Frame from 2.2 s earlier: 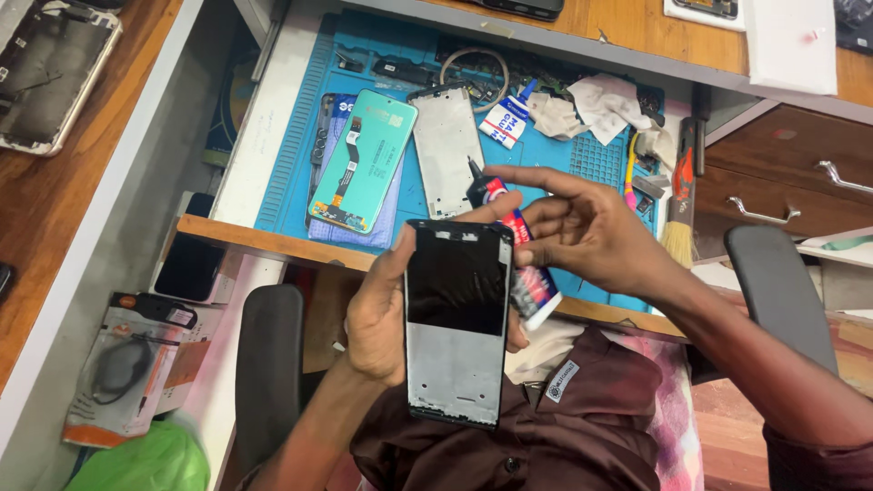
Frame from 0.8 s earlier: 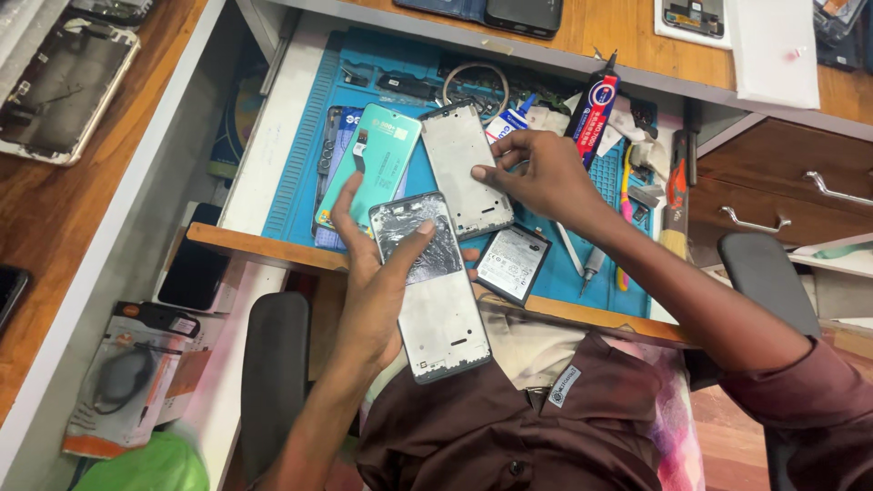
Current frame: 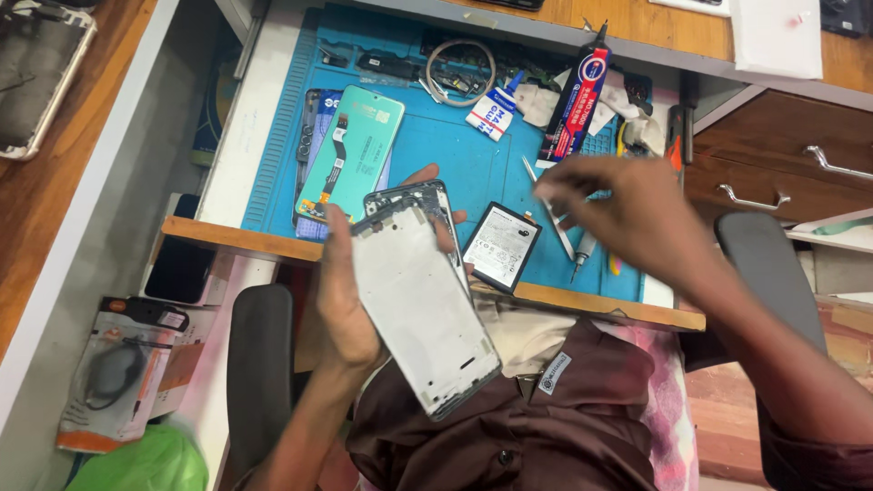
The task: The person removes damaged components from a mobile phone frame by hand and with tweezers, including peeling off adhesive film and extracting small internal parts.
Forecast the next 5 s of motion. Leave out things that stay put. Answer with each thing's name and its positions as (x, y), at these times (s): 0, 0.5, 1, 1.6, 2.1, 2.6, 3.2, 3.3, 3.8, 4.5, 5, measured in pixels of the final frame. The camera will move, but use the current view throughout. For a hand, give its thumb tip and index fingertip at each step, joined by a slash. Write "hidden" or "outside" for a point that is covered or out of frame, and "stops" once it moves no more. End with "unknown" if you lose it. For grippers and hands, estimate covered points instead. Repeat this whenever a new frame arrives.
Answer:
black and silver phone frame: (434, 225) (450, 235) (442, 241) (495, 342) (502, 339) (464, 265) (463, 251) (463, 250) (464, 249) (465, 252) (454, 248)
worn silver phone frame: (423, 308) (428, 323) (415, 326) (453, 412) (458, 408) (430, 338) (448, 349) (448, 348) (455, 348) (459, 350) (467, 351)
metal tweezers: (548, 207) (544, 196) (538, 186) (529, 181) (528, 190) (469, 260) (452, 266) (453, 266) (467, 264) stops
left hand: (322, 207)/(433, 172) (329, 207)/(455, 187) (426, 296)/(483, 257) (488, 434)/(522, 389) (489, 441)/(524, 379) (446, 325)/(494, 308) (375, 265)/(504, 298) (376, 261)/(504, 302) (455, 319)/(401, 245) (437, 292)/(448, 250) (429, 311)/(409, 250)
right hand: (549, 198)/(544, 187) (541, 196)/(554, 189) (545, 187)/(556, 168) (544, 188)/(549, 168) (550, 195)/(559, 174) (531, 267)/(542, 239) (500, 267)/(510, 246) (503, 274)/(510, 250) (502, 272)/(505, 258) (498, 280)/(500, 264) (488, 279)/(495, 261)

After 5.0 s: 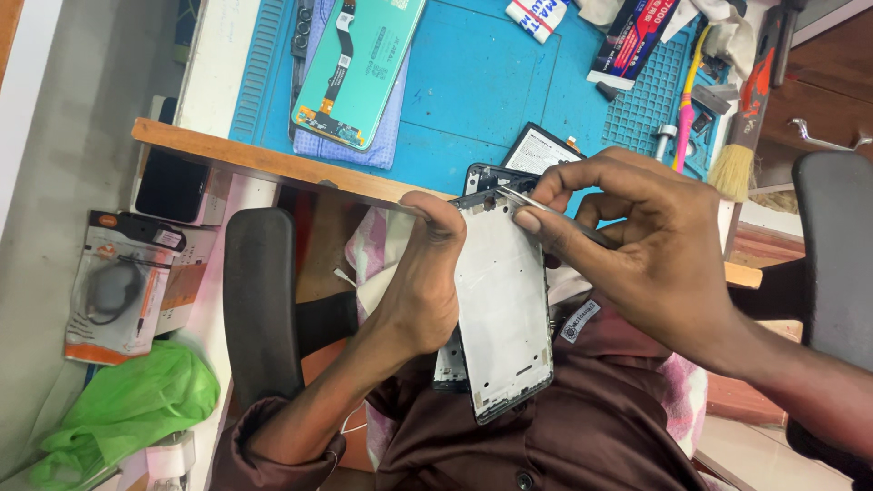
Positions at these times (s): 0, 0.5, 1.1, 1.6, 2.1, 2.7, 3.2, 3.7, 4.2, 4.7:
worn silver phone frame: (501, 306) (500, 306) (497, 303) (507, 313) (496, 303) (490, 298) (481, 298) (478, 293) stops
metal tweezers: (552, 214) (550, 214) (542, 214) (534, 202) (565, 205) (562, 203) (563, 204) (559, 198) stops
left hand: (452, 252)/(436, 179) (447, 251)/(425, 172) (463, 250)/(435, 179) (465, 250)/(451, 183) (444, 245)/(420, 171) (450, 237)/(419, 165) (449, 245)/(454, 169) (477, 213)/(495, 193) (447, 211)/(440, 149) (437, 226)/(420, 153)
right hand: (531, 222)/(540, 201) (528, 217)/(535, 196) (526, 225)/(531, 204) (524, 216)/(529, 191) (539, 205)/(551, 188) (538, 204)/(548, 183) (545, 200)/(550, 180) (529, 200)/(536, 175) (527, 199)/(536, 173) (534, 199)/(542, 181)

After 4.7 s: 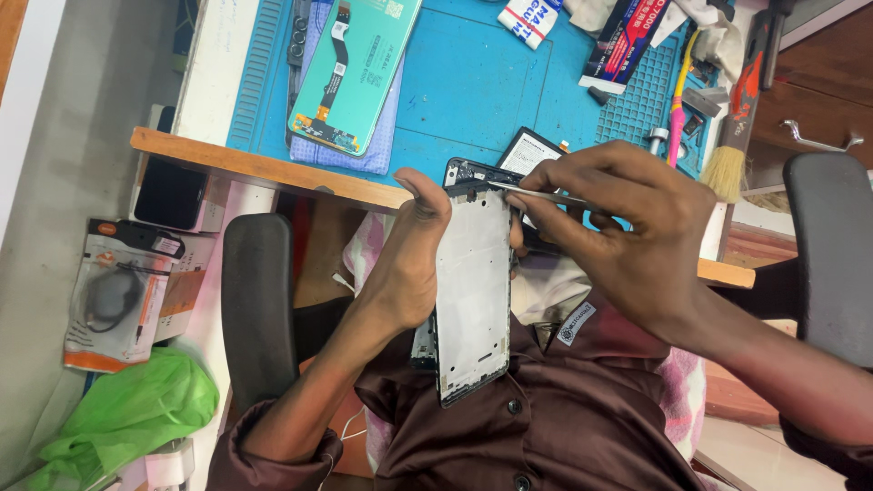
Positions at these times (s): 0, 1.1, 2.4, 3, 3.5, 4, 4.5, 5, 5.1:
black and silver phone frame: (475, 173) (476, 177) (473, 176) (475, 176) (478, 184) (480, 182) (516, 198) (507, 189) (508, 189)
worn silver phone frame: (472, 292) (470, 295) (475, 293) (475, 294) (476, 299) (477, 296) (480, 302) (478, 310) (479, 309)
metal tweezers: (551, 196) (552, 192) (538, 189) (554, 193) (539, 202) (553, 193) (618, 151) (585, 172) (586, 172)
left hand: (434, 226)/(415, 154) (444, 227)/(421, 153) (409, 173)/(513, 235) (449, 213)/(466, 166) (461, 225)/(459, 161) (454, 231)/(449, 163) (445, 224)/(529, 268) (369, 196)/(530, 270) (384, 209)/(514, 272)
right hand: (528, 198)/(535, 180) (526, 195)/(529, 175) (529, 200)/(529, 173) (527, 199)/(529, 172) (516, 207)/(507, 184) (531, 196)/(531, 174) (572, 152)/(582, 138) (545, 173)/(556, 153) (547, 175)/(557, 157)

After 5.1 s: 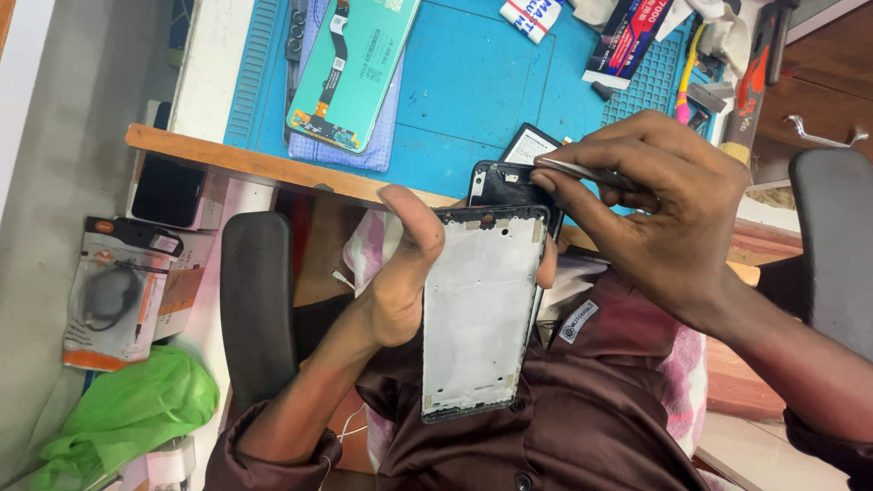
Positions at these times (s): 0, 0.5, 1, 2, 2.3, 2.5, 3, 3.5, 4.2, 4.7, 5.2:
black and silver phone frame: (510, 190) (513, 193) (513, 199) (511, 203) (511, 202) (510, 203) (509, 203) (515, 197) (491, 174) (495, 177) (496, 180)
worn silver phone frame: (480, 311) (485, 313) (485, 312) (484, 311) (483, 310) (483, 310) (482, 312) (484, 306) (474, 292) stops
metal tweezers: (589, 172) (593, 173) (586, 170) (579, 176) (577, 177) (576, 178) (571, 178) (581, 163) (597, 154) (591, 175) (586, 174)
left hand: (384, 209)/(516, 272) (435, 255)/(436, 194) (462, 272)/(464, 224) (451, 260)/(476, 217) (451, 264)/(469, 209) (470, 253)/(504, 268) (454, 223)/(515, 257) (454, 252)/(481, 222) (458, 258)/(418, 173) (441, 257)/(429, 183) (433, 252)/(436, 184)
right hand: (550, 175)/(560, 156) (544, 173)/(552, 148) (547, 187)/(543, 174) (546, 196)/(551, 176) (544, 190)/(549, 170) (542, 192)/(549, 173) (538, 194)/(540, 172) (542, 174)/(540, 163) (559, 178)/(556, 153) (551, 173)/(550, 153) (549, 181)/(554, 157)

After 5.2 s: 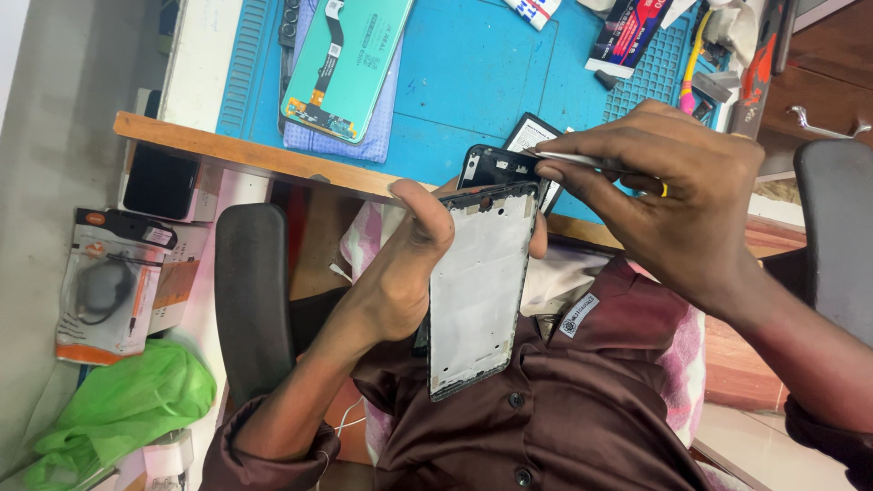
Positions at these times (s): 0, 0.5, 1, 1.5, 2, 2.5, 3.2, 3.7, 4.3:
black and silver phone frame: (496, 169) (498, 168) (498, 169) (500, 172) (504, 177) (504, 178) (508, 184) (512, 186) (518, 189)
worn silver phone frame: (477, 289) (479, 288) (477, 288) (478, 292) (483, 294) (484, 296) (485, 299) (488, 300) (492, 299)
left hand: (432, 243)/(434, 173) (434, 243)/(434, 172) (430, 252)/(433, 174) (434, 244)/(441, 176) (467, 258)/(448, 183) (473, 264)/(449, 182) (473, 252)/(476, 190) (467, 244)/(487, 194) (483, 217)/(532, 268)
right hand: (551, 169)/(556, 145) (547, 160)/(555, 142) (545, 163)/(554, 142) (549, 169)/(550, 146) (544, 172)/(547, 146) (549, 173)/(544, 148) (542, 175)/(547, 150) (545, 174)/(548, 155) (546, 172)/(547, 168)

